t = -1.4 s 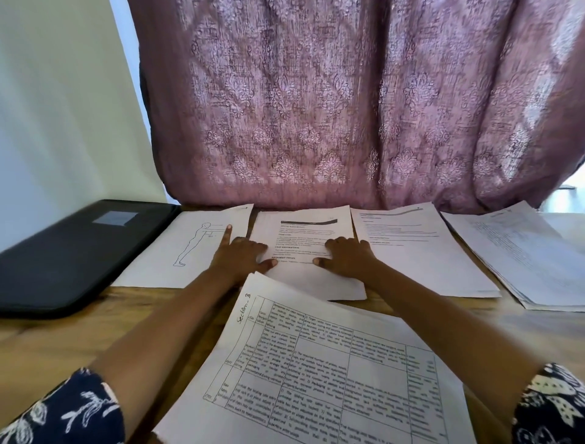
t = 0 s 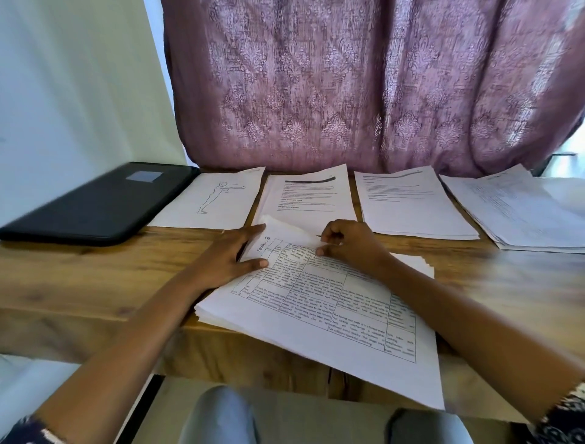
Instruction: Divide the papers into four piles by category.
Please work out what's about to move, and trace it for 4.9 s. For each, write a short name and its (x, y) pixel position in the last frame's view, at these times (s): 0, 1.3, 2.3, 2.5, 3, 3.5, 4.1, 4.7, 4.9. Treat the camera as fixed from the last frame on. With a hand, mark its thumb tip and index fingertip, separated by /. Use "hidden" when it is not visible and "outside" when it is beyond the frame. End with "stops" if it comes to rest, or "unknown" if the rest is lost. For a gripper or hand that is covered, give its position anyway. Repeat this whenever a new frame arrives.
sheet with printed table: (329, 302) (512, 195) (526, 207) stops
text sheet with light gray header: hidden hidden (308, 317) (308, 317) (322, 314) (325, 307) (399, 194) (404, 203) (402, 199)
left hand: (270, 260)/(266, 225) (474, 197)/(455, 177) (442, 197)/(442, 187) (323, 200)/(332, 189) (271, 230)/(272, 215) (269, 216)/(266, 213) (375, 189)/(361, 165) (386, 214)/(374, 195) (384, 205)/(374, 189)
right hand: (314, 252)/(321, 241) (568, 199)/(568, 187) (480, 197)/(482, 185) (394, 205)/(387, 200) (303, 238)/(306, 228) (305, 241)/(306, 224) (439, 174)/(438, 177) (416, 192)/(423, 188) (407, 197)/(417, 190)

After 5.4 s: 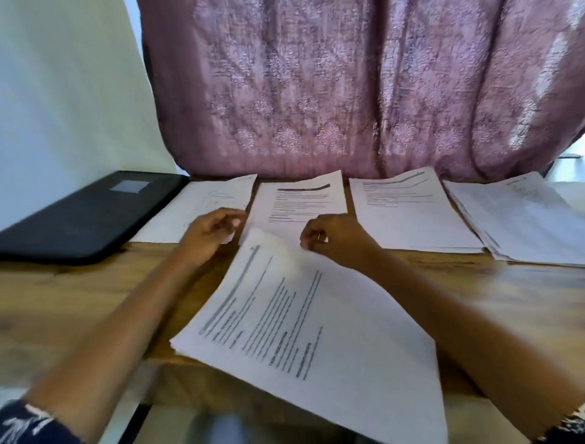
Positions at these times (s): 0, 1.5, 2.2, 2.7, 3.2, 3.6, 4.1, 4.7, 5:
text sheet with light gray header: (315, 334) (390, 212) (398, 212) (406, 209) stops
text sheet with dark header: hidden (314, 334) (314, 334) (314, 334) (329, 330) (328, 322) (316, 213) (303, 212) (299, 204)
left hand: (242, 223)/(250, 218) (350, 211)/(347, 200) (384, 216)/(375, 201) (277, 208)/(286, 197) (254, 268)/(256, 231) (252, 253)/(251, 230) (246, 190)/(232, 172) (267, 199)/(257, 180) (260, 229)/(262, 208)
right hand: (301, 242)/(301, 239) (444, 187)/(443, 186) (434, 201)/(445, 190) (315, 219)/(319, 217) (288, 262)/(294, 253) (291, 253)/(301, 253) (347, 168)/(351, 177) (339, 188)/(342, 176) (313, 215)/(319, 215)

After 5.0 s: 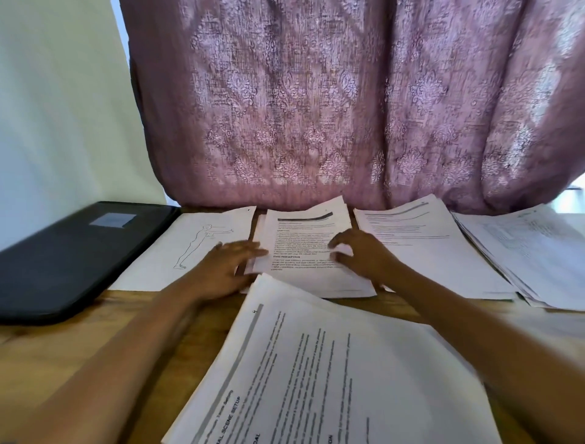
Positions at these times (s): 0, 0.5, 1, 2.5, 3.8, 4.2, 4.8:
text sheet with light gray header: (329, 375) (329, 375) (343, 409) (348, 411) (423, 249) (427, 251) (427, 251)
sheet with human figure drawing: hidden hidden hidden hidden (352, 389) (352, 389) (348, 408)
left hand: (267, 275)/(268, 248) (260, 277)/(265, 255) (245, 305)/(250, 281) (262, 342)/(261, 279) (404, 248)/(389, 223) (379, 243)/(375, 233) (259, 358)/(256, 284)
right hand: (326, 257)/(329, 253) (325, 283)/(322, 260) (298, 299)/(300, 278) (302, 320)/(312, 306) (465, 236)/(472, 218) (413, 238)/(404, 235) (303, 313)/(302, 291)

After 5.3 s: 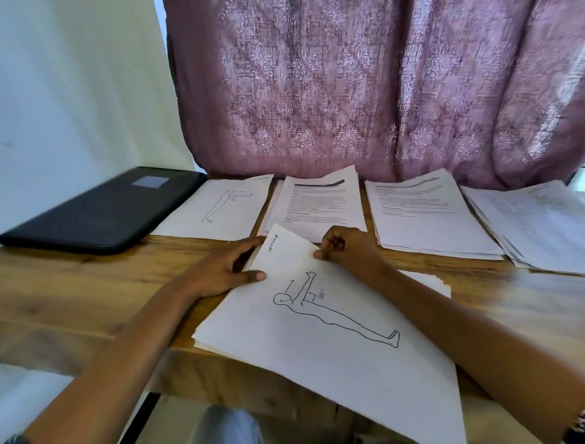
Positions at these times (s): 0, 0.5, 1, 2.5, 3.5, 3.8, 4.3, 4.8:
sheet with human figure drawing: (334, 320) (332, 271) (235, 197) (214, 206) stops
text sheet with dark header: hidden (291, 328) (291, 328) (336, 329) (344, 329) (343, 269) (318, 192) (317, 203)
left hand: (268, 272)/(267, 234) (244, 226)/(238, 197) (195, 201)/(185, 204) (267, 284)/(271, 238) (268, 280)/(268, 237) (269, 215)/(248, 187) (285, 188)/(276, 187) (292, 210)/(282, 193)
right hand: (313, 255)/(323, 251) (341, 205)/(342, 208) (275, 178)/(284, 175) (312, 266)/(311, 253) (316, 245)/(319, 247) (356, 195)/(354, 196) (359, 169)/(364, 160) (344, 187)/(350, 171)

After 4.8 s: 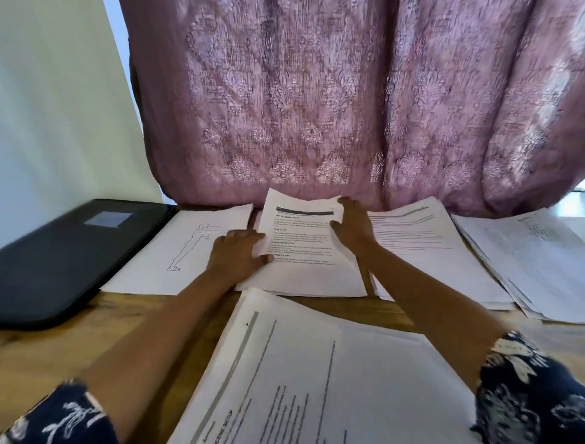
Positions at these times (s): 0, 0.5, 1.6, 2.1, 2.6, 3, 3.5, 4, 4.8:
text sheet with light gray header: (320, 385) (320, 385) (333, 420) (324, 373) (393, 249) (418, 249) (418, 254) (429, 260) (429, 260)
text sheet with dark header: hidden hidden hidden (330, 387) (330, 387) (330, 387) (330, 387) (330, 387) (341, 398)
left hand: (275, 254)/(263, 231) (252, 251)/(257, 237) (249, 350)/(250, 293) (252, 313)/(239, 256) (360, 249)/(351, 231) (394, 239)/(373, 209) (396, 244)/(381, 224) (239, 302)/(243, 281) (254, 314)/(254, 293)
right hand: (332, 223)/(337, 204) (311, 260)/(308, 252) (287, 331)/(299, 317) (332, 269)/(330, 263) (438, 229)/(443, 216) (452, 226)/(457, 210) (438, 235)/(439, 223) (294, 310)/(287, 299) (285, 326)/(288, 303)

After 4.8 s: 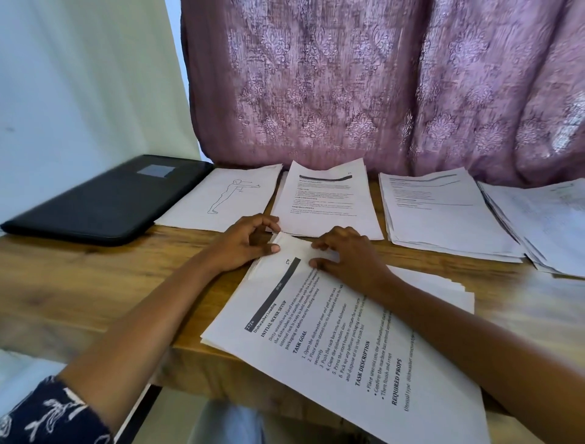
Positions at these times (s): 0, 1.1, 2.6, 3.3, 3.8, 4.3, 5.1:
text sheet with dark header: (352, 334) (335, 196) (320, 204) stops
sheet with printed table: hidden (342, 315) (342, 315) (347, 326) (399, 211) (580, 206) (577, 235)
left hand: (281, 246)/(282, 229) (289, 180)/(278, 163) (270, 217)/(272, 204) (283, 251)/(281, 243) (339, 164)/(320, 130) (545, 193)/(531, 187) (515, 219)/(509, 206)
right hand: (307, 257)/(310, 241) (376, 159)/(381, 161) (328, 245)/(335, 240) (323, 259)/(324, 239) (479, 159)/(482, 172) outside (567, 215)/(567, 204)

